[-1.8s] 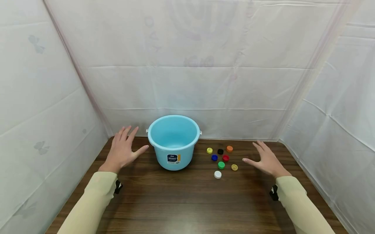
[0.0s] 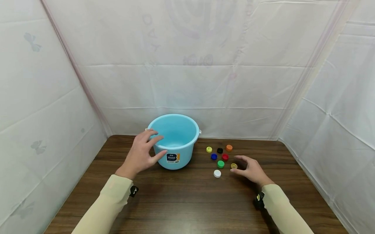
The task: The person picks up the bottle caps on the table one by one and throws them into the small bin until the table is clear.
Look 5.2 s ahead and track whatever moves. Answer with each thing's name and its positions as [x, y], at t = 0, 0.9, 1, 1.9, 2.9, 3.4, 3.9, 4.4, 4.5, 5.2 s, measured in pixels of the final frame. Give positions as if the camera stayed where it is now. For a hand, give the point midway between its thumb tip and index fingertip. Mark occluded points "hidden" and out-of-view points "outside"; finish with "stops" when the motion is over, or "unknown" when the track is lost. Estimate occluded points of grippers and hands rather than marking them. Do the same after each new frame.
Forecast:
gold bottle cap: [234, 166] [234, 166] [234, 166] [234, 166] [235, 167] [236, 164] [236, 162] [235, 160] [235, 160] [233, 157]

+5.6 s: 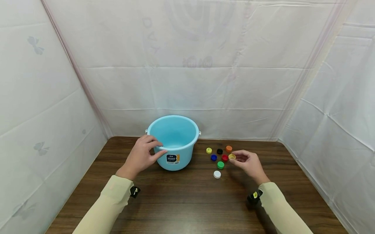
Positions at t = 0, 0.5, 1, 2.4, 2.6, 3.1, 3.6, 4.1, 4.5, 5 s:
gold bottle cap: [232, 157] [230, 155] [228, 151] [222, 142] [220, 141] [215, 137] [209, 134] [204, 132] [197, 132] [191, 129]
right hand: [227, 158] [226, 156] [223, 152] [216, 144] [215, 142] [209, 138] [203, 136] [198, 134] [192, 132] [185, 129]

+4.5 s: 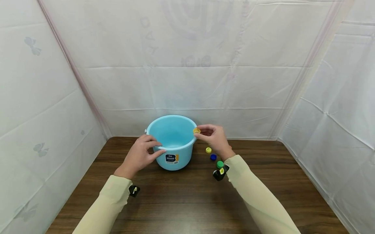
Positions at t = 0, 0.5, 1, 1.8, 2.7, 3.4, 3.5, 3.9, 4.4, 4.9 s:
gold bottle cap: [196, 131] [190, 128] [186, 127] [183, 128] hidden hidden hidden hidden hidden hidden
right hand: [191, 132] [184, 129] [180, 128] [177, 129] [180, 127] [192, 132] [193, 133] [199, 138] [202, 146] [204, 154]

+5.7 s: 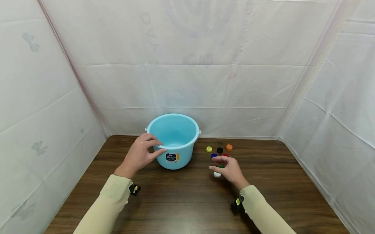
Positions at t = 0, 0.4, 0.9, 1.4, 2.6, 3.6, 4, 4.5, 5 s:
white bottle cap: [217, 174] [217, 174] [217, 174] [217, 174] [217, 173] [218, 171] [217, 168] [217, 164] [217, 158]
right hand: [207, 164] [208, 168] [210, 170] [211, 172] [211, 174] [212, 171] [211, 169] [211, 164] [211, 159]

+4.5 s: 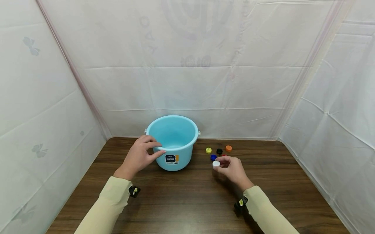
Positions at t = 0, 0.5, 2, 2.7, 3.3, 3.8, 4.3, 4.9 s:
white bottle cap: [216, 164] [216, 159] [210, 145] [204, 139] [199, 134] [193, 131] [189, 131] [186, 129]
right hand: [210, 165] [210, 160] [204, 145] [198, 141] [193, 135] [187, 131] [183, 131] [180, 129]

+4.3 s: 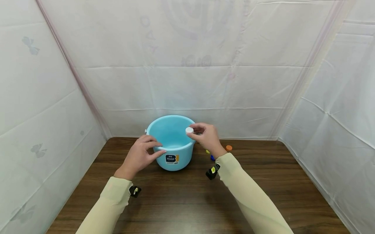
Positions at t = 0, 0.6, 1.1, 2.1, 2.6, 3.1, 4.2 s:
white bottle cap: [189, 131] [186, 129] [185, 128] [182, 128] hidden hidden hidden
right hand: [183, 131] [180, 129] [179, 128] [176, 128] [176, 127] [180, 127] [197, 134]

